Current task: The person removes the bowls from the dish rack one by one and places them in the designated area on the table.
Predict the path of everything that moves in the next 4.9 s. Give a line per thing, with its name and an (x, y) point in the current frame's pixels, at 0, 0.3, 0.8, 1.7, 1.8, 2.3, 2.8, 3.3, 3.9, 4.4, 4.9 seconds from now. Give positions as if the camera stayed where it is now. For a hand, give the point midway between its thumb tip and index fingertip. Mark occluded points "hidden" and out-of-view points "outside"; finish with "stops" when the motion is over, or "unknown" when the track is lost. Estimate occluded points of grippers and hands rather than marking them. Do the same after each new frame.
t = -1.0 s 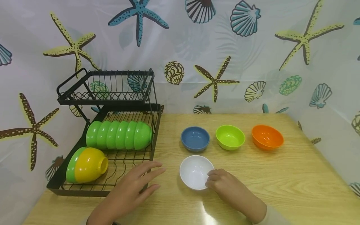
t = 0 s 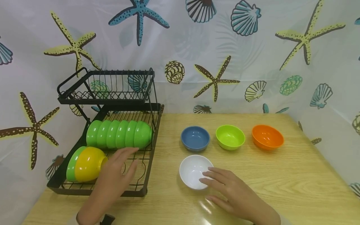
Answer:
yellow bowl: (90, 164) (90, 164) (95, 162) (92, 164) (92, 164) (93, 164) (92, 164) (93, 164) (96, 162) (106, 158) (130, 161)
left hand: (143, 153) (122, 147) (99, 148) (88, 153) (89, 155) (89, 158) (88, 159) (87, 159) (90, 158) (100, 156) (122, 161)
right hand: (203, 186) (206, 183) (210, 183) (211, 182) (211, 182) (212, 182) (211, 183) (211, 184) (211, 183) (211, 183) (211, 179)

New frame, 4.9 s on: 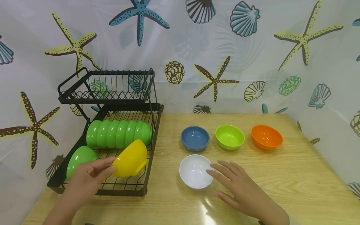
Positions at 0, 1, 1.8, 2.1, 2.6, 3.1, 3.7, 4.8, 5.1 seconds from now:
yellow bowl: (131, 159) (183, 184) (194, 189) (196, 186) (225, 164) (237, 169) stops
left hand: (123, 160) (173, 192) (184, 203) (184, 197) (161, 169) (155, 166) (156, 167) (136, 152) (104, 145)
right hand: (210, 179) (203, 187) (208, 201) (212, 198) (234, 179) (240, 180) (243, 183) (229, 179) (225, 181)

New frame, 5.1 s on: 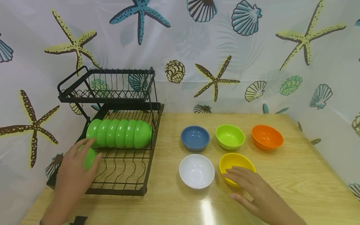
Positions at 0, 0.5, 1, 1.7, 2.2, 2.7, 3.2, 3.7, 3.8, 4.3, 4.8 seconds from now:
green bowl: (88, 159) (84, 162) (84, 162) (83, 162) (86, 158) (96, 150) (127, 156) (161, 171) (164, 172) (185, 183) (193, 191)
left hand: (104, 144) (81, 151) (81, 156) (79, 157) (81, 155) (89, 150) (116, 159) (152, 177) (157, 179) (180, 195) (189, 210)
right hand: (225, 181) (222, 182) (220, 181) (220, 181) (219, 179) (219, 178) (216, 176) (212, 176) (211, 176) (206, 185) (207, 200)

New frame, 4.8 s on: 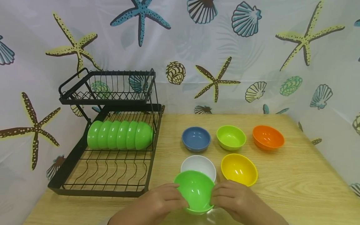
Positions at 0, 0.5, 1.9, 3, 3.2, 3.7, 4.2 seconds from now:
green bowl: (195, 192) (201, 186) (281, 168) stops
left hand: (191, 211) (188, 190) (153, 142) (144, 135) (142, 133) stops
right hand: (209, 201) (216, 196) (278, 182) (275, 171) (270, 170) (266, 170) (252, 172)

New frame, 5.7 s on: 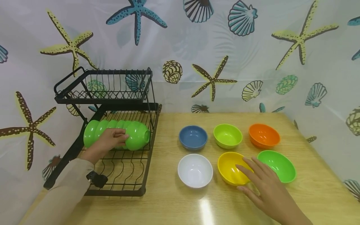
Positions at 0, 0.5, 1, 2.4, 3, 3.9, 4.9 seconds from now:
green bowl: (137, 136) (136, 136) (135, 135) (158, 148) (176, 167) (195, 183) (250, 154)
left hand: (132, 131) (129, 132) (128, 130) (151, 149) (165, 172) (181, 190) (174, 163)
right hand: (235, 174) (233, 175) (232, 175) (227, 174) (214, 173) (207, 197) (254, 170)

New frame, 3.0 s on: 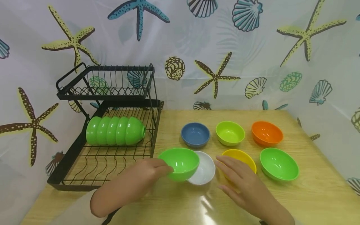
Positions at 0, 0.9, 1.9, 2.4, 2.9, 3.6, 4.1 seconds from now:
green bowl: (179, 164) (199, 180) (254, 153) (282, 158) (279, 162) stops
left hand: (168, 169) (184, 187) (177, 160) (171, 158) (168, 157) (156, 135) (145, 123)
right hand: (217, 171) (210, 194) (258, 168) (277, 167) (279, 173) (263, 165) (242, 173)

